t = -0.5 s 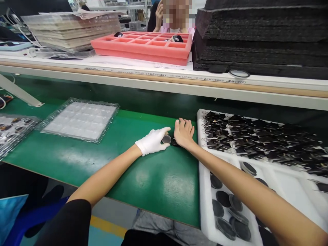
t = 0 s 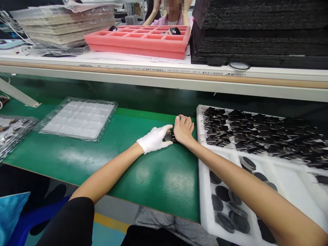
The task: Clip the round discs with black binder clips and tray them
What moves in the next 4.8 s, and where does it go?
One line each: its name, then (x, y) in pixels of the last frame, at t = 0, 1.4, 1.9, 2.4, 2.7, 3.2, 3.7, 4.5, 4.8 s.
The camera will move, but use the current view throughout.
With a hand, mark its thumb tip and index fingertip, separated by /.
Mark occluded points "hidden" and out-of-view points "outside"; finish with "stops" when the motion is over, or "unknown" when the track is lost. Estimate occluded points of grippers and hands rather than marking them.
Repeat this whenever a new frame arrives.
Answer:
black binder clip: (174, 138) hidden hidden hidden hidden hidden hidden (169, 127) (169, 127)
right hand: (178, 117)/(178, 116) outside outside outside outside outside outside outside unknown

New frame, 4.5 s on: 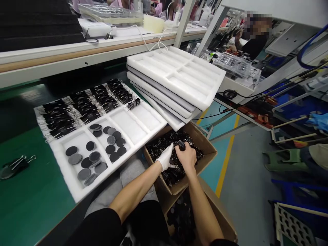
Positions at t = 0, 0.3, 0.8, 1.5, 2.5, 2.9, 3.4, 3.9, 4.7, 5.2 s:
handful of black binder clips: (177, 152) (188, 144) (124, 122) outside (1, 202) (10, 197) (7, 195) stops
left hand: (173, 141)/(175, 144) (182, 132)/(187, 138) (100, 101)/(127, 106) outside outside outside/(0, 180) outside (162, 176)/(168, 171) (172, 152)/(165, 152) unknown
right hand: (178, 146)/(181, 145) (189, 139)/(194, 137) (113, 106)/(124, 100) outside (9, 211)/(30, 176) outside outside (180, 152)/(179, 148) (167, 154)/(175, 151) (171, 151)/(173, 151)

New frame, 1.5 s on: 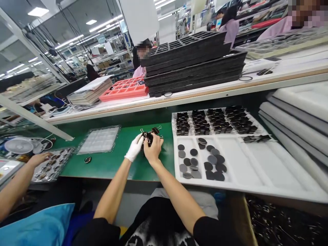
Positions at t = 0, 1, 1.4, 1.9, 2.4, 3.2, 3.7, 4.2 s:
handful of black binder clips: (148, 139) (153, 147) stops
left hand: (144, 136)/(145, 133) (142, 141)/(141, 134) (152, 136)/(155, 138) (144, 153)/(149, 144) outside (304, 245)/(277, 225) unknown
right hand: (147, 139)/(150, 134) (155, 153)/(166, 144) (149, 156)/(155, 145) (167, 195)/(164, 191) outside (280, 234)/outside (297, 239)/(303, 245) (299, 233)/(291, 239)

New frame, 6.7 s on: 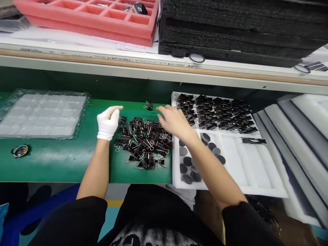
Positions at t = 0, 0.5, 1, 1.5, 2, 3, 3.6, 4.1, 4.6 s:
black binder clip: hidden hidden hidden hidden hidden (202, 161) (206, 170) (200, 167) (214, 175)
dark round disc: hidden hidden hidden hidden (151, 115) (190, 158) (193, 171) (188, 165) (206, 173)
black binder clip: (122, 121) (122, 121) (128, 114) (129, 114) (127, 112) (177, 165) (186, 176) (181, 168) (204, 172)
left hand: (117, 111)/(123, 109) (117, 106)/(122, 115) (126, 112)/(124, 120) (124, 110)/(124, 117) (120, 107)/(120, 117) (163, 162)/(155, 168) (174, 177)/(166, 184) (174, 159)/(171, 163) (194, 168)/(196, 162)
right hand: (160, 115)/(156, 111) (146, 106)/(141, 98) (139, 111)/(139, 108) (151, 125)/(151, 124) (154, 113)/(151, 111) (201, 157)/(189, 148) (199, 177)/(192, 163) (191, 170)/(189, 163) (210, 177)/(201, 169)

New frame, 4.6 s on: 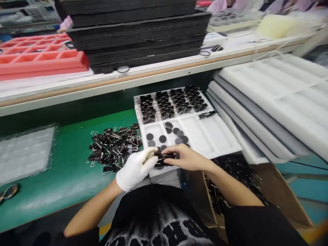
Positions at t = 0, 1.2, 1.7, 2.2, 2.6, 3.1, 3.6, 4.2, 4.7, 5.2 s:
round watch case: outside outside (43, 184) (80, 169) (73, 167) (120, 169) hidden hidden hidden hidden
round watch case: (10, 191) (10, 191) (14, 195) (86, 163) (79, 161) (79, 168) stops
dark round disc: hidden (181, 138) (179, 139) (176, 140) (136, 159) (124, 166) (136, 159) (132, 154) (136, 155) (141, 149)
black binder clip: hidden hidden hidden hidden hidden hidden hidden (128, 155) (130, 153) (134, 155)
left hand: (153, 157)/(157, 151) (88, 180)/(85, 177) (29, 189)/(9, 191) (90, 165)/(80, 167) (85, 161)/(73, 163) (131, 168)/(123, 162) (117, 141)/(117, 136) (120, 154)/(128, 146) (129, 160)/(121, 166) (129, 165)/(121, 171)
right hand: (165, 159)/(160, 155) (188, 141)/(182, 132) unknown

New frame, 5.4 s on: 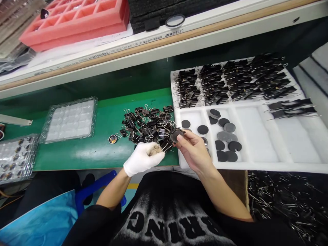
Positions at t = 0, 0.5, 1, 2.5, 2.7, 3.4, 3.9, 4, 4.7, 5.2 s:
dark round disc: (177, 136) (175, 136) (178, 140) (161, 140) (162, 138) (166, 154) (163, 154) (163, 154) (191, 146) (212, 146)
black binder clip: (169, 142) (170, 142) (174, 148) hidden hidden hidden hidden hidden (197, 145) (223, 149)
black binder clip: hidden hidden hidden (155, 135) (157, 135) (159, 157) (156, 157) (157, 157) (185, 145) (202, 146)
left hand: (163, 152)/(154, 158) (162, 153)/(165, 155) (148, 118)/(147, 120) (139, 107)/(154, 128) (141, 108)/(156, 128) (145, 171)/(152, 156) (123, 166)/(147, 161) (117, 162)/(150, 160) (169, 134)/(177, 135) (199, 141)/(201, 139)
right hand: (177, 136)/(174, 134) (176, 137)/(173, 136) (176, 141)/(172, 137) (160, 143)/(157, 134) (161, 142)/(159, 132) (163, 160)/(165, 153) (164, 157)/(160, 153) (163, 157)/(160, 152) (187, 156)/(203, 137) (209, 149)/(206, 141)

